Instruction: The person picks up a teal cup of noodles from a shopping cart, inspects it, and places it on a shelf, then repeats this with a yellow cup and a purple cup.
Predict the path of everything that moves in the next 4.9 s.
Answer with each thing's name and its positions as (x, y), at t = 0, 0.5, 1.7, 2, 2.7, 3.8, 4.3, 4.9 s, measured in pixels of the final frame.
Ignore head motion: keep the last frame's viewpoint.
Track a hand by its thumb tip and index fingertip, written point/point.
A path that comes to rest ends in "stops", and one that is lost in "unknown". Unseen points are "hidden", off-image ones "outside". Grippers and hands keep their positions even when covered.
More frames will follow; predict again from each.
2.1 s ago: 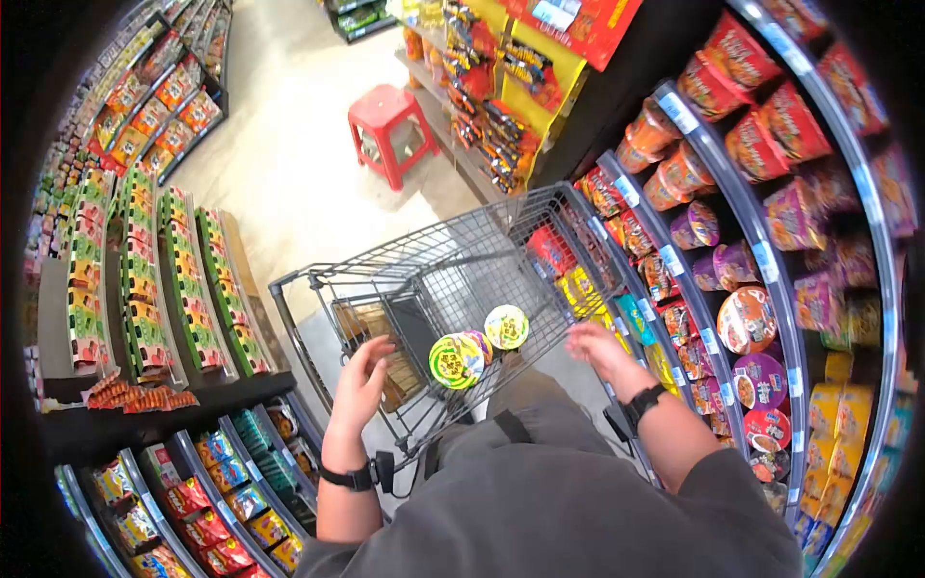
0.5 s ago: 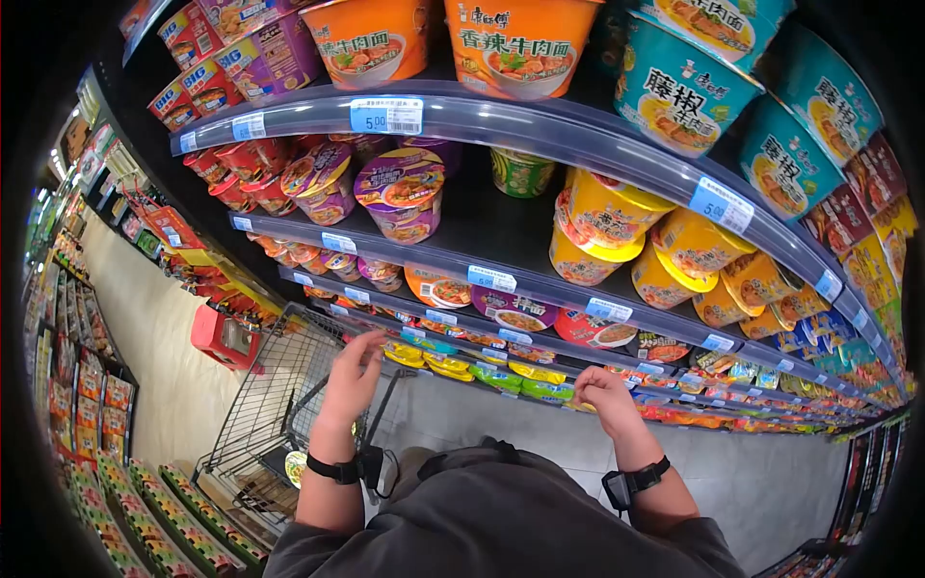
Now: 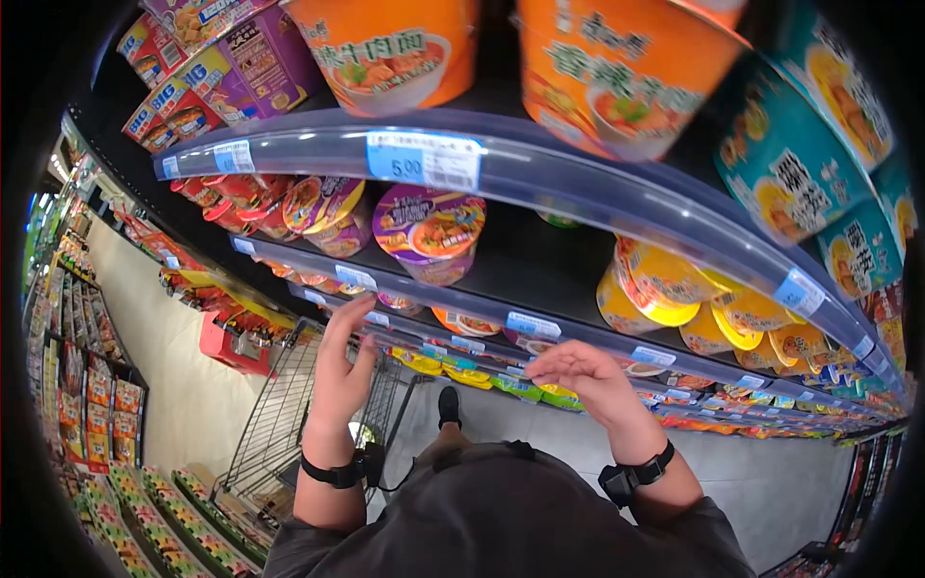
purple noodle cup with purple and yellow lid: (429, 231) (429, 245) (435, 436) (392, 468) (256, 536) (312, 446) (355, 447) (338, 445)
left hand: (370, 341)/(372, 305) (375, 266)/(378, 225) (427, 489)/(385, 437) (392, 519)/(352, 478) (272, 567)/(240, 543) (299, 458)/(297, 447) (329, 445)/(333, 448) (298, 452)/(299, 446)
right hand: (563, 384)/(541, 358) (500, 303)/(490, 234) (532, 479)/(493, 419) (488, 507)/(444, 450) (290, 557)/(269, 522) (310, 442)/(312, 439) (357, 440)/(359, 444) (334, 428)/(342, 425)

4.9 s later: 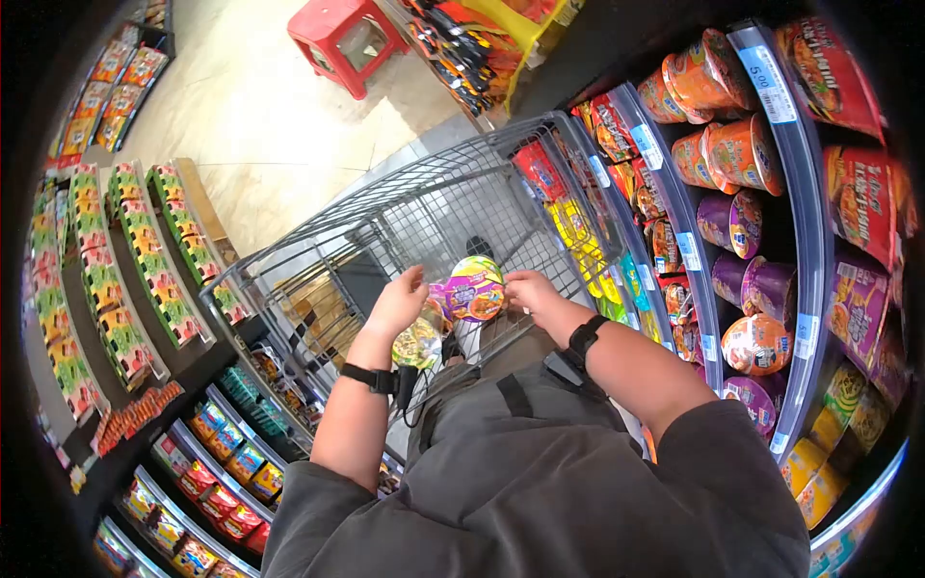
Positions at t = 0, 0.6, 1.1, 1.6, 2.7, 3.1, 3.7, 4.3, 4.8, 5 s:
purple noodle cup with purple and yellow lid: (858, 308) (858, 308) (858, 308) (858, 308) (858, 308) (858, 308) (866, 323) (777, 448) (678, 491) (645, 505)
left hand: (423, 287)/(417, 269) (322, 415)/(315, 388) (387, 457)/(390, 430) (565, 486)/(579, 462) (723, 438)/(751, 412) (834, 339)/(867, 308) (850, 345)/(886, 303) (735, 492)/(785, 473) (630, 534)/(667, 519) (593, 546)/(624, 536)
right hand: (500, 287)/(502, 279) (531, 357)/(532, 339) (585, 442)/(586, 428) (654, 481)/(656, 473) (749, 482)/(751, 476) (816, 449)/(827, 424) (843, 423)/(866, 366) (762, 500)/(785, 459) (697, 518)/(701, 483) (676, 533)/(673, 492)

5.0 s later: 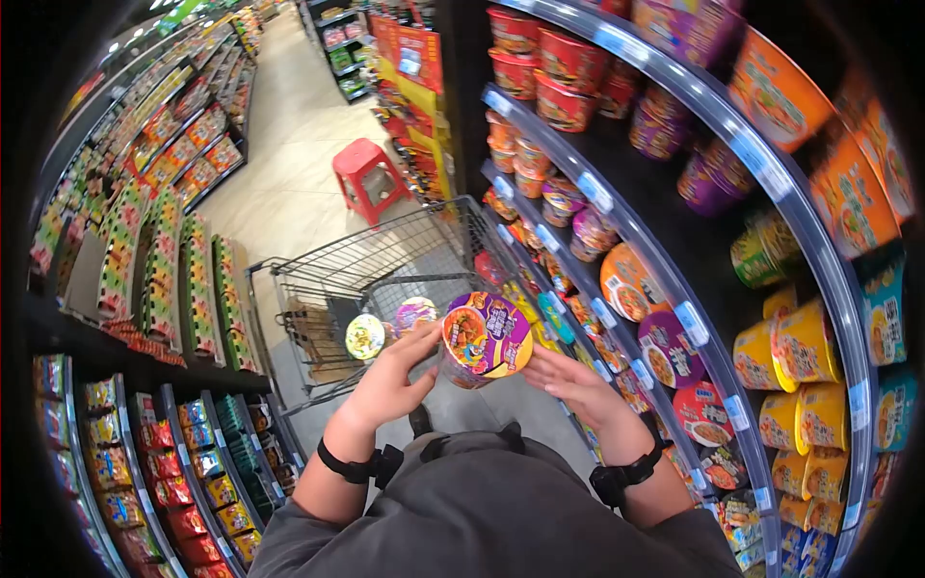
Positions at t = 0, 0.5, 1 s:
purple noodle cup with purple and yellow lid: (484, 338) (299, 330) (290, 316)
left hand: (430, 371)/(443, 325) (267, 369)/(266, 331) (258, 341)/(260, 312)
right hand: (546, 386)/(527, 344) (338, 354)/(338, 323) (314, 331)/(319, 307)

